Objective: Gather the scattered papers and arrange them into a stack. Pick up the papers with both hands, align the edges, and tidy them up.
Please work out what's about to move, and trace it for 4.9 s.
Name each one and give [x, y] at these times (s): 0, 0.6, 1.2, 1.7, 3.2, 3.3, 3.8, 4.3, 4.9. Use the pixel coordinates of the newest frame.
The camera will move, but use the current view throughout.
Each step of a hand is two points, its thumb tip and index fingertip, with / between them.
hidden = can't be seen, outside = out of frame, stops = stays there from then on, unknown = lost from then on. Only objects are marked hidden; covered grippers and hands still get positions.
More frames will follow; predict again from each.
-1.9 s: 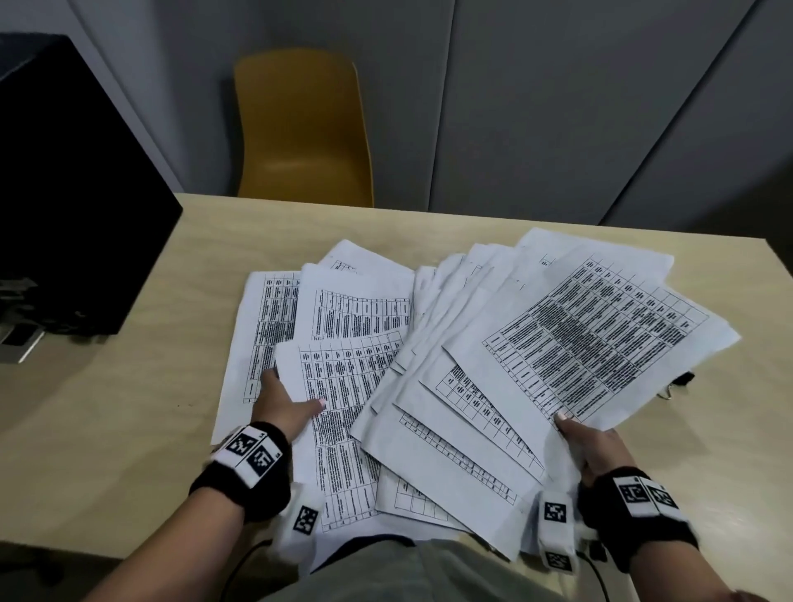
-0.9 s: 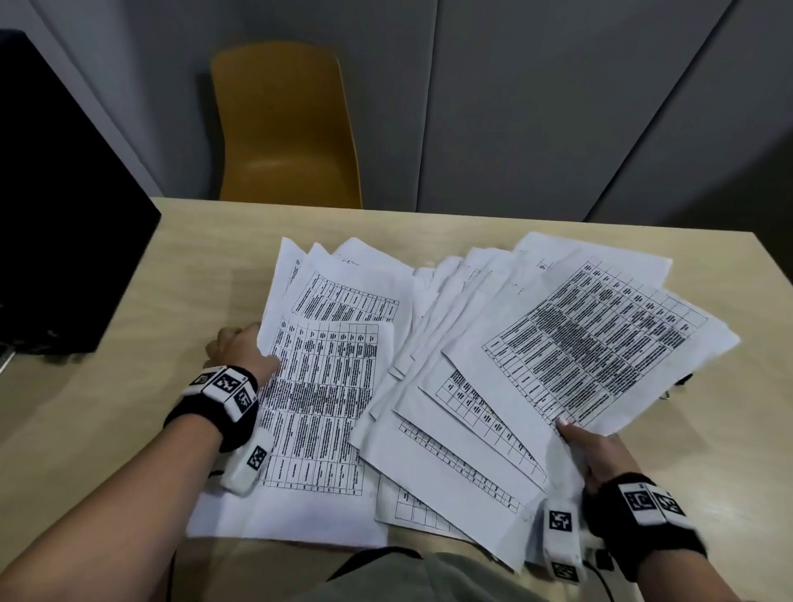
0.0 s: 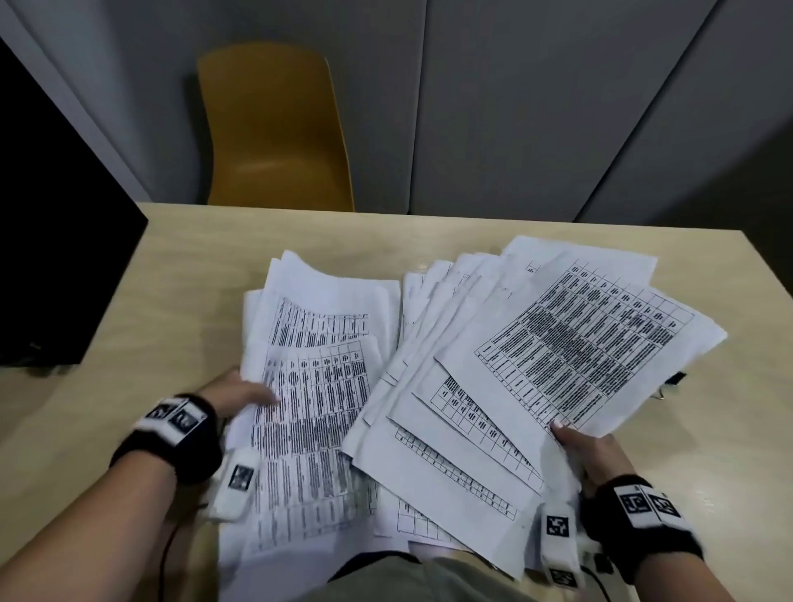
stack of printed papers: [458, 397] [392, 342] [432, 433] [426, 407] [481, 258] [454, 298] [457, 307] [443, 303] [431, 305]
left hand: [277, 403]/[273, 386] [225, 303]/[220, 293] [347, 388]/[343, 377] [340, 396]/[299, 362] [328, 363]/[304, 335] [333, 373]/[310, 342] [349, 371]/[330, 353] [336, 357]/[316, 326] [366, 371]/[341, 300]
right hand: [545, 425]/[555, 441] [533, 428]/[565, 444] [537, 417]/[501, 429] [488, 454]/[502, 449] [505, 390]/[518, 346] [510, 408]/[510, 357] [500, 409]/[504, 341] [488, 384]/[505, 347] [473, 385]/[498, 321]

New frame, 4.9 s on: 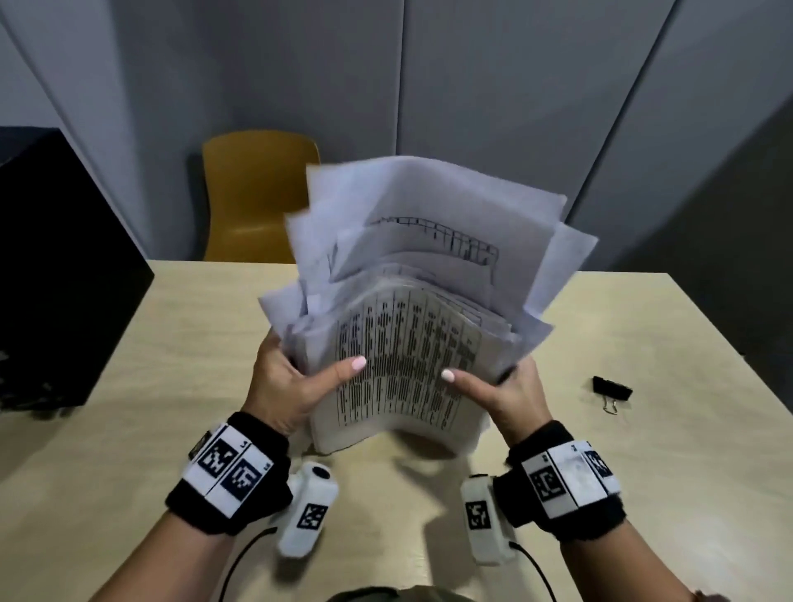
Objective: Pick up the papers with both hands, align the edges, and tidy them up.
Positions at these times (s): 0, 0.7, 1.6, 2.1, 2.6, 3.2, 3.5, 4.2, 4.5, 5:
stack of printed papers: [409, 317] [404, 332] [402, 324] [401, 330] [400, 336] [397, 358] [398, 354] [397, 367] stops
left hand: [361, 364]/[340, 315] [346, 359]/[323, 313] [336, 342]/[331, 330] [338, 367]/[290, 286] [333, 337]/[330, 316] [333, 336]/[318, 295] [326, 337]/[315, 295] [318, 340]/[324, 294] [326, 341]/[333, 295] [351, 343]/[343, 329]
right hand: [445, 379]/[462, 331] [458, 363]/[485, 319] [455, 353]/[471, 327] [459, 364]/[485, 317] [468, 347]/[470, 320] [465, 352]/[479, 300] [469, 352]/[481, 302] [470, 353]/[485, 293] [470, 354]/[482, 293] [447, 355]/[447, 336]

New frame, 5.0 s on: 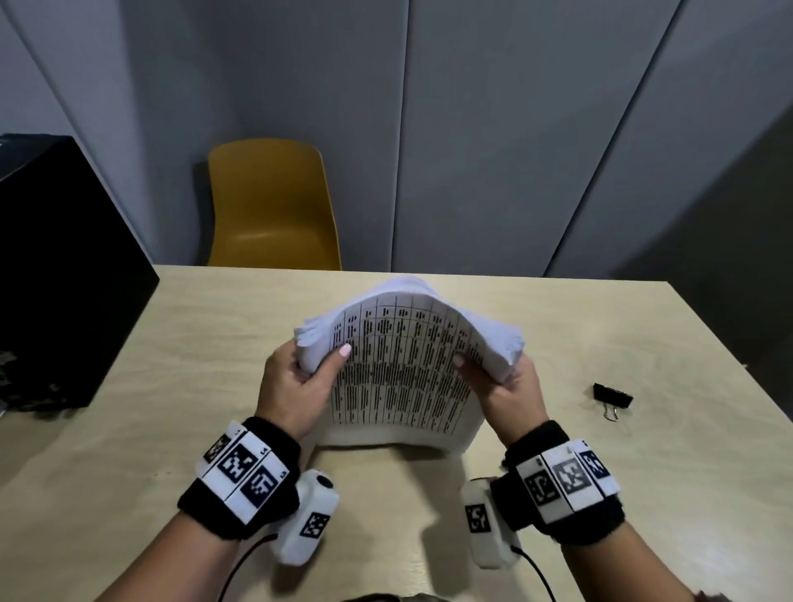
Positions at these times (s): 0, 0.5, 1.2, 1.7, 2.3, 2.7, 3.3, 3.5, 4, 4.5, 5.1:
stack of printed papers: [401, 365] [401, 376] [401, 371] [402, 370] [401, 373] [400, 366] [406, 379] [408, 379] [414, 384] [377, 359] [399, 383]
left hand: [354, 346]/[346, 333] [354, 361]/[342, 324] [301, 301]/[322, 306] [310, 297]/[321, 318] [304, 295]/[321, 299] [348, 360]/[314, 297] [364, 385]/[357, 353] [371, 394]/[367, 364] [360, 403]/[370, 394] [355, 430]/[348, 405] [322, 399]/[322, 379]
right hand: [448, 359]/[448, 339] [446, 375]/[468, 338] [503, 310]/[490, 336] [497, 306]/[486, 329] [499, 306]/[493, 316] [447, 358]/[502, 289] [445, 394]/[453, 375] [447, 396]/[453, 377] [444, 414]/[452, 394] [465, 418]/[450, 394] [470, 421]/[466, 413]

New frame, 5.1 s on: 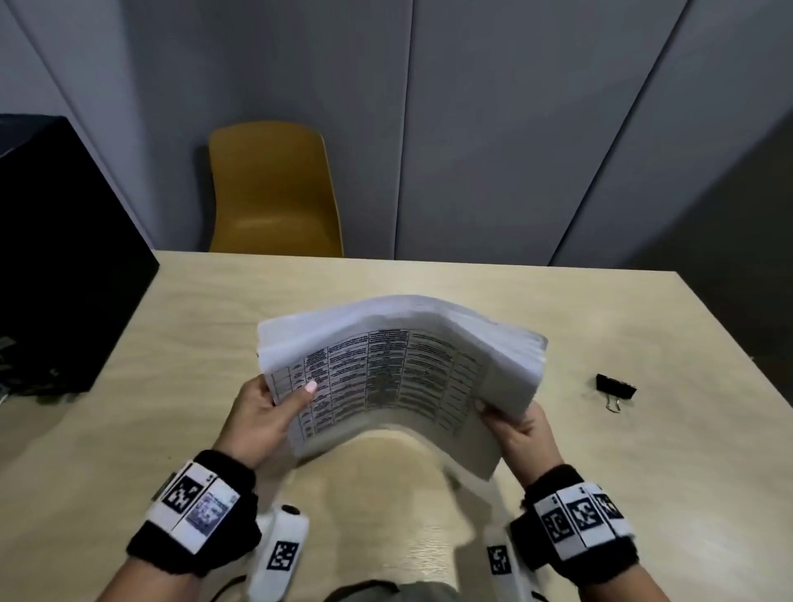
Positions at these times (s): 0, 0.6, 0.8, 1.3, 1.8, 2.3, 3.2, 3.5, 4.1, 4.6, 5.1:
stack of printed papers: [399, 372] [404, 393] [404, 382] [403, 385] [403, 385] [395, 377] [398, 390] [404, 397] [401, 385] [396, 376] [396, 370]
left hand: [320, 387]/[321, 368] [324, 393]/[319, 360] [325, 377]/[325, 365] [294, 325]/[295, 359] [297, 325]/[297, 357] [301, 324]/[301, 348] [303, 323]/[295, 366] [306, 332]/[307, 364] [334, 387]/[301, 328] [330, 369]/[296, 328] [319, 362]/[309, 333]
right hand: [471, 412]/[466, 403] [477, 407]/[493, 369] [481, 396]/[485, 377] [517, 348]/[521, 339] [510, 345]/[531, 333] [467, 373]/[453, 331] [481, 384]/[477, 353] [491, 394]/[512, 306] [478, 389]/[489, 362] [473, 384]/[504, 347] [473, 381]/[485, 363]

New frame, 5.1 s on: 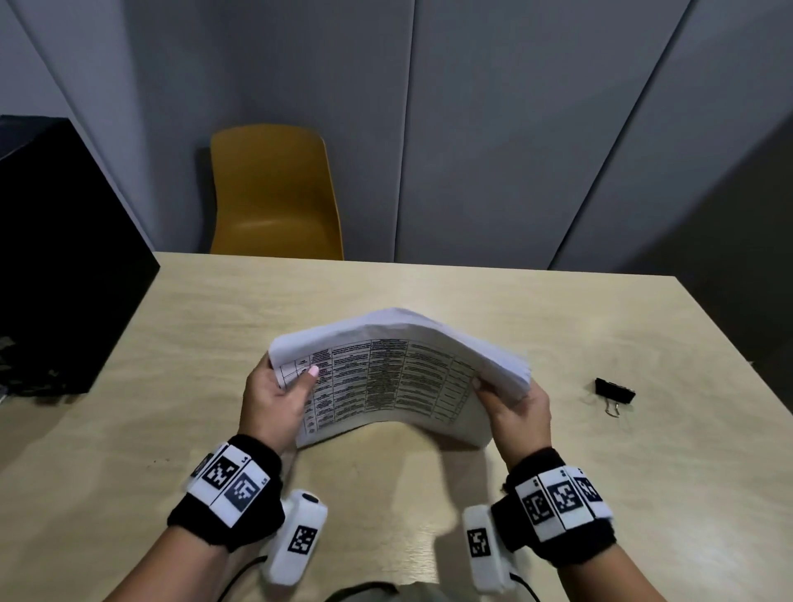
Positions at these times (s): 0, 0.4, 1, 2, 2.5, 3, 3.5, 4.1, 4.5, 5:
stack of printed papers: [395, 372] [391, 372] [388, 374] [397, 382] [396, 394] [432, 328] [400, 347] [403, 381] [403, 375] [399, 382]
left hand: [319, 364]/[309, 335] [301, 366]/[275, 305] [295, 360]/[302, 326] [308, 373]/[318, 342] [311, 378]/[321, 360] [317, 395]/[312, 371] [342, 352]/[347, 329] [334, 351]/[309, 300] [309, 331]/[337, 296] [330, 342]/[285, 264]
right hand: [472, 384]/[485, 366] [492, 379]/[535, 316] [494, 372]/[474, 333] [467, 402]/[479, 378] [470, 411]/[478, 402] [493, 358]/[502, 368] [451, 379]/[446, 372] [481, 362]/[521, 305] [502, 347]/[479, 307] [481, 359]/[539, 282]

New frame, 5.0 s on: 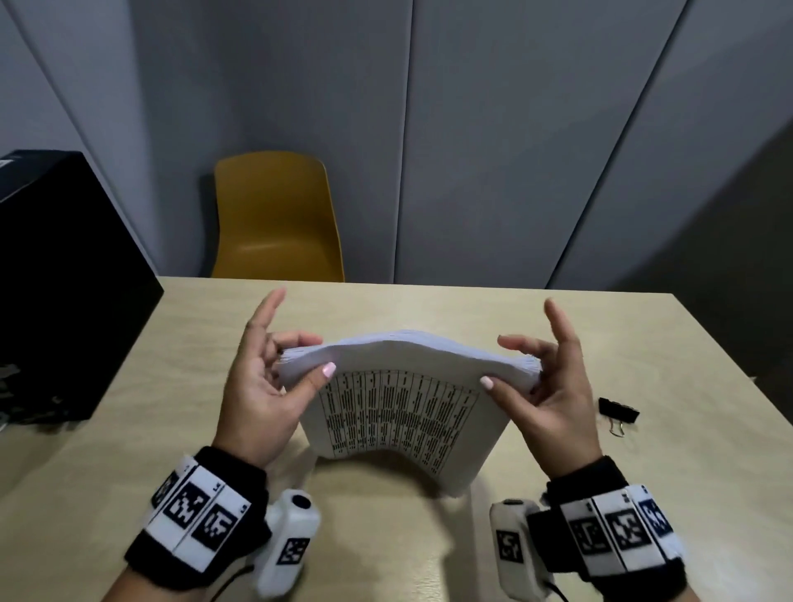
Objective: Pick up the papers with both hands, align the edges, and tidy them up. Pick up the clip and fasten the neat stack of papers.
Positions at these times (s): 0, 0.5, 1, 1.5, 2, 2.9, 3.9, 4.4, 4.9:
stack of printed papers: [403, 406] [405, 408] [407, 414] [414, 415] [409, 437] [410, 497] [410, 496] [415, 500] [415, 503]
black binder clip: [618, 412] [618, 412] [618, 412] [618, 412] [618, 412] [612, 402] [441, 475] [453, 487] [455, 390]
left hand: [334, 367]/[291, 291] [361, 411]/[354, 374] [356, 426]/[354, 378] [364, 437]/[354, 387] [358, 420]/[353, 406] [376, 471]/[361, 455] [374, 471]/[363, 457] [376, 470]/[364, 454] [375, 468]/[366, 468]
right hand: [482, 382]/[537, 305] [465, 404]/[465, 384] [460, 417]/[462, 404] [464, 428]/[464, 412] [460, 448]/[458, 434] [629, 395]/[600, 400] [437, 463]/[448, 460] [454, 487]/[455, 467] [468, 386]/[451, 352]

